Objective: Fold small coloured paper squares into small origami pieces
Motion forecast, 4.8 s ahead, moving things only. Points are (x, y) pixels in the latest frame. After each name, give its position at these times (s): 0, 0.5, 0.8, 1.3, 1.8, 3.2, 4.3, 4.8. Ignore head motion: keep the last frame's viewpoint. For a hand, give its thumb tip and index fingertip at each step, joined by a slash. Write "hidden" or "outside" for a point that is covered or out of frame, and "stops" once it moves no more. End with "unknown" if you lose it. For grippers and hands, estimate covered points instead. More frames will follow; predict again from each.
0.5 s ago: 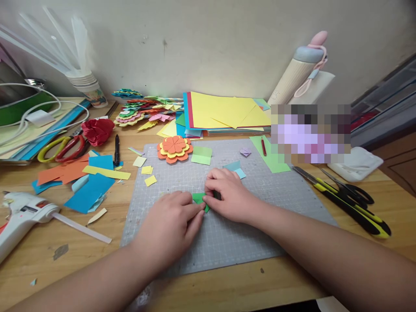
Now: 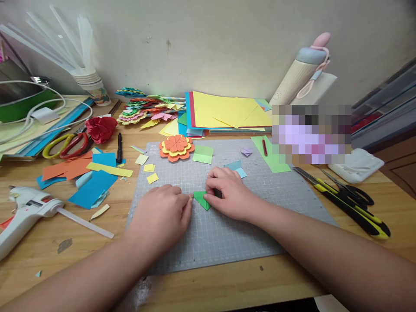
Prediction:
left hand: (194, 201)/(183, 214) (198, 218)/(208, 213) (197, 221)/(208, 217) (200, 222)/(210, 222) (192, 224)/(209, 221) (199, 224)/(213, 211) (196, 225)/(213, 212) (194, 227)/(213, 213)
right hand: (207, 195)/(214, 198) (210, 198)/(215, 199) (211, 198)/(214, 199) (209, 198)/(214, 199) (210, 196)/(215, 199) (210, 197)/(215, 198) (217, 201)/(229, 217) (218, 195)/(247, 208)

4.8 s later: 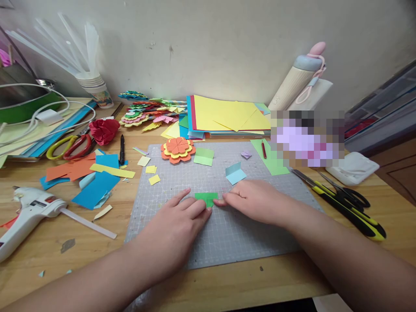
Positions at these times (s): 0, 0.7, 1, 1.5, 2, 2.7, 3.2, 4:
bright green folded origami paper: (207, 198) (210, 202) (213, 203) (218, 214) (220, 191) (217, 185) (208, 189) (209, 202)
left hand: (196, 227)/(214, 214) (210, 213)/(213, 209) (211, 203)/(212, 207) (220, 205)/(211, 210) (216, 191)/(208, 202) (212, 200)/(208, 186) (202, 191)/(198, 199) (207, 208)/(205, 215)
right hand: (219, 197)/(247, 209) (219, 208)/(211, 203) (217, 203)/(214, 205) (217, 203)/(224, 206) (216, 196)/(217, 201) (215, 187)/(224, 195) (222, 193)/(215, 191) (214, 206)/(215, 208)

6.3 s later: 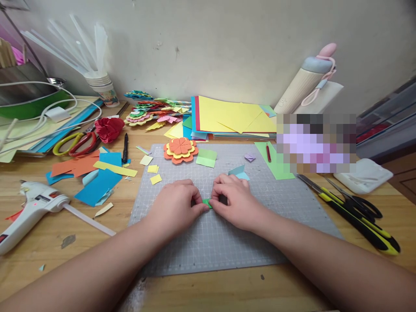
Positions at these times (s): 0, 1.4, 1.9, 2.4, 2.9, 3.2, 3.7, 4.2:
left hand: (207, 206)/(198, 209) (195, 200)/(203, 208) (199, 201)/(204, 207) (199, 201)/(205, 207) (199, 201)/(204, 207) (200, 204)/(201, 209) (197, 199)/(204, 206) (205, 211)/(202, 210)
right hand: (213, 200)/(217, 205) (213, 198)/(217, 204) (226, 221)/(229, 230) (223, 223)/(224, 227) (221, 230)/(224, 233) (207, 235)/(210, 236) (223, 226)/(228, 228) (223, 206)/(244, 213)

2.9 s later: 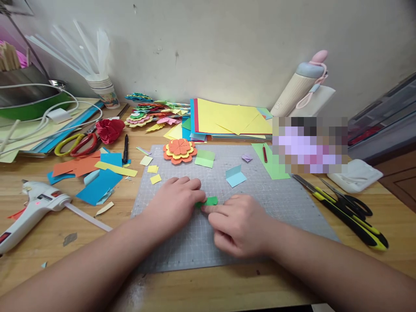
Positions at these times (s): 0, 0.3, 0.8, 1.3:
left hand: (197, 200)/(202, 206) (199, 203)/(199, 207) (196, 198)/(202, 204) (203, 210)/(200, 208)
right hand: (218, 227)/(221, 230) (205, 232)/(208, 233) (220, 223)/(225, 225) (221, 204)/(240, 210)

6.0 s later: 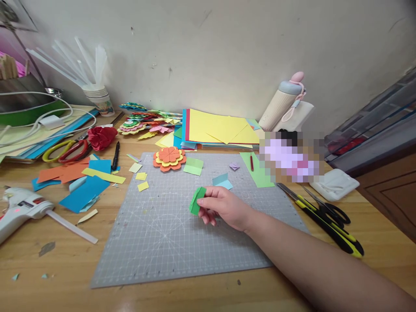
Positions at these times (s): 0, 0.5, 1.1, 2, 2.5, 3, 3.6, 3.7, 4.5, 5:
bright green folded origami paper: (197, 200) (198, 199) (201, 195) (196, 210) (193, 206) (194, 206) (195, 207) (196, 207) (196, 206) (197, 212)
right hand: (196, 202)/(200, 209) (197, 199)/(205, 208) (198, 199)/(203, 208) (196, 211)/(199, 217) (196, 205)/(199, 214) (194, 204)/(199, 212) (195, 203)/(201, 213) (196, 203)/(201, 213) (196, 200)/(199, 210) (198, 206)/(204, 217)

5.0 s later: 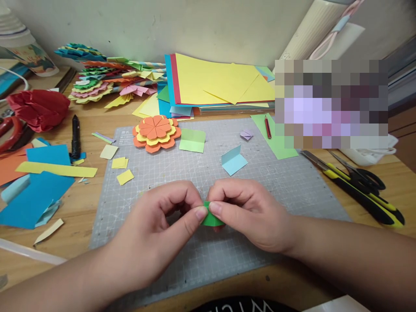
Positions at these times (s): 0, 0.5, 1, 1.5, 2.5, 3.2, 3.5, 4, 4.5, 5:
bright green folded origami paper: (210, 216) (202, 194) (206, 204) (212, 205) (210, 209) (196, 199) (202, 205) (204, 203) (202, 206) (204, 211)
left hand: (208, 207)/(199, 224) (196, 190)/(191, 203) (202, 196)/(200, 208) (205, 207)/(205, 214) (205, 212)/(206, 216) (206, 196)/(202, 203) (201, 193)/(201, 203) (202, 192)/(198, 203) (202, 194)/(192, 208) (202, 194)/(197, 209)
right hand: (209, 206)/(222, 222) (208, 189)/(211, 204) (211, 200)/(215, 212) (213, 206)/(222, 213) (214, 203)/(223, 218) (208, 202)/(224, 223) (208, 198)/(217, 214) (209, 197)/(218, 212) (209, 202)/(221, 218) (210, 206)/(222, 219)

